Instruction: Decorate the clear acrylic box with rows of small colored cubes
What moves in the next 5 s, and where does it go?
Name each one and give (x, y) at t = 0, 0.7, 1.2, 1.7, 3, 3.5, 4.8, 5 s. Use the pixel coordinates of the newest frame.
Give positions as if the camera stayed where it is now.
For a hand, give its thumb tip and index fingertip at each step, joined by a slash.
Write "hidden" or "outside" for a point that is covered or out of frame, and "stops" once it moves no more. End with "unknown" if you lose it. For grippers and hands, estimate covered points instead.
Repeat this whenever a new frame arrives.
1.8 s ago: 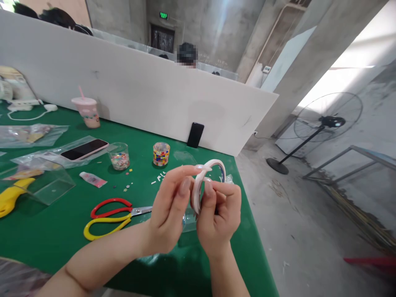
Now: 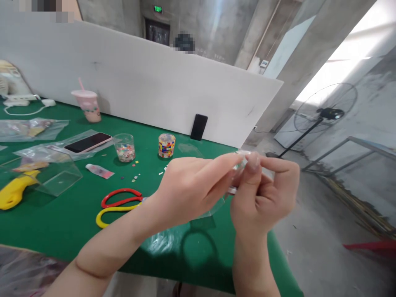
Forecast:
thin white tape roll: (244, 172) (256, 174) (233, 155) (223, 144) (200, 125) (207, 153) (204, 179) (204, 182)
left hand: (227, 166)/(244, 169) (253, 190)/(246, 155) (247, 180)/(267, 136) (219, 148)/(244, 135) (205, 133)/(224, 120) (202, 144)/(220, 125) (218, 174)/(228, 164) (216, 178)/(228, 173)
right hand: (247, 159)/(242, 165) (328, 174)/(287, 183) (266, 175)/(243, 189) (235, 155)/(228, 161) (226, 179)/(228, 173) (230, 176)/(238, 170) (213, 188)/(210, 196) (215, 188)/(207, 195)

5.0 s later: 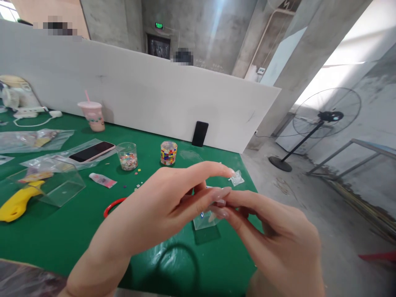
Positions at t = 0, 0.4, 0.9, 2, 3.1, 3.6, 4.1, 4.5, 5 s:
thin white tape roll: (208, 193) (209, 200) (212, 205) (213, 207) (213, 204) (213, 203) (210, 199) (211, 201) (211, 198)
left hand: (220, 189)/(231, 183) (224, 186)/(226, 146) (216, 186)/(232, 142) (208, 186)/(241, 138) unknown
right hand: (219, 199)/(212, 207) (218, 205)/(215, 210) (218, 207)/(219, 217) (215, 207)/(219, 222) (214, 205)/(215, 216) (214, 208)/(212, 217) (215, 200)/(207, 204) (213, 196)/(213, 201) (226, 191)/(227, 195)

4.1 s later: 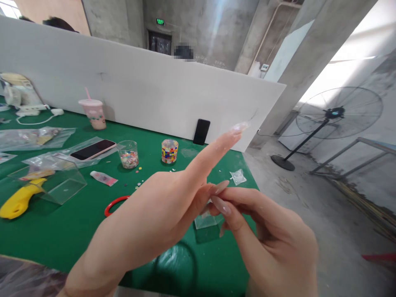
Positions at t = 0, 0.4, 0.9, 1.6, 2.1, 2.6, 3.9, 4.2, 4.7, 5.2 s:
thin white tape roll: hidden hidden hidden hidden hidden hidden hidden hidden (186, 173) (171, 168)
left hand: (206, 182)/(235, 135) (200, 183)/(241, 127) (212, 182)/(234, 120) (207, 193)/(246, 129) (214, 194)/(247, 135) (217, 198)/(250, 138) (203, 182)/(244, 137) (206, 185)/(249, 141) (205, 237)/(254, 199) (179, 147)/(177, 132)
right hand: (217, 201)/(208, 206) (215, 196)/(215, 203) (228, 192)/(230, 196) (218, 208)/(223, 211) (216, 207)/(219, 224) (226, 201)/(224, 218) (217, 187)/(221, 200) (218, 192)/(233, 184) (205, 268)/(243, 256) (358, 219)/(353, 185)

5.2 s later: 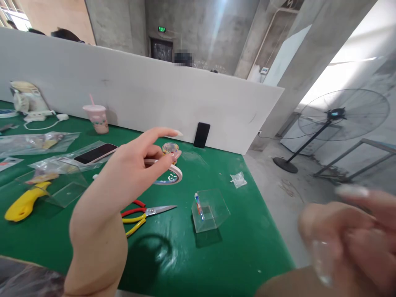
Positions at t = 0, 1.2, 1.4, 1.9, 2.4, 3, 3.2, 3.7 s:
thin white tape roll: (166, 173) (173, 181) (170, 184) (170, 184) (170, 184) hidden hidden hidden
small piece of white tape: hidden (215, 199) (220, 197) (215, 203) (215, 218) (215, 240) (217, 242) (232, 225)
left hand: (176, 152)/(175, 137) (207, 179)/(204, 175) (197, 160)/(199, 172) (219, 159)/(210, 205) (245, 194)/(215, 214) (237, 259)/(199, 243) (244, 239)/(201, 231) (272, 233)/(219, 218)
right hand: (338, 221)/(335, 188) (194, 207)/(202, 202) (204, 203)/(205, 193) (215, 199)/(215, 186) (202, 207)/(203, 197) (203, 234)/(219, 233) (210, 228)/(218, 216) (207, 217)/(208, 196)

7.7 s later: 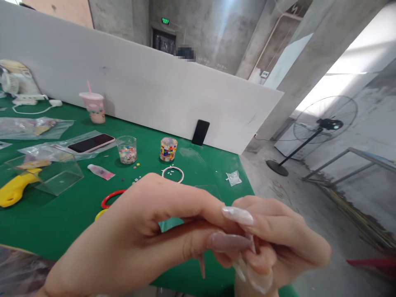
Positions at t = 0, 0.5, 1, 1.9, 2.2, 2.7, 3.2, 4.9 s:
small piece of white tape: (252, 243) (255, 245) (256, 245) (258, 248) (260, 254) (260, 248) (257, 243) (237, 226)
left hand: (231, 240)/(270, 241) (237, 246)/(274, 246) (238, 243)/(271, 249) (237, 256)/(264, 265) (238, 259)/(264, 268) (239, 250)/(274, 255) (243, 254)/(261, 267) (199, 220)/(231, 232)

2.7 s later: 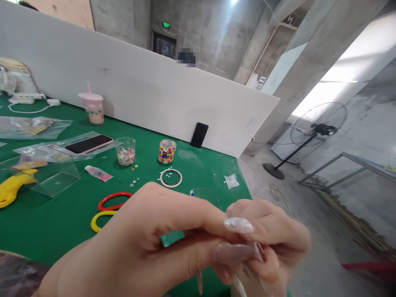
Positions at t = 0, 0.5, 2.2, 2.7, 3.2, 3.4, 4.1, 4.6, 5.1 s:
small piece of white tape: (259, 251) (255, 246) (236, 230) (226, 230) (230, 218) (233, 212) (241, 198) (274, 181) (294, 181)
left hand: (239, 253)/(272, 258) (242, 257)/(259, 269) (199, 223)/(230, 236) (196, 224)/(204, 262) (201, 216)/(219, 225) (200, 212)/(222, 217) (209, 210)/(224, 222) (195, 178)/(192, 185) (168, 181)/(164, 178)

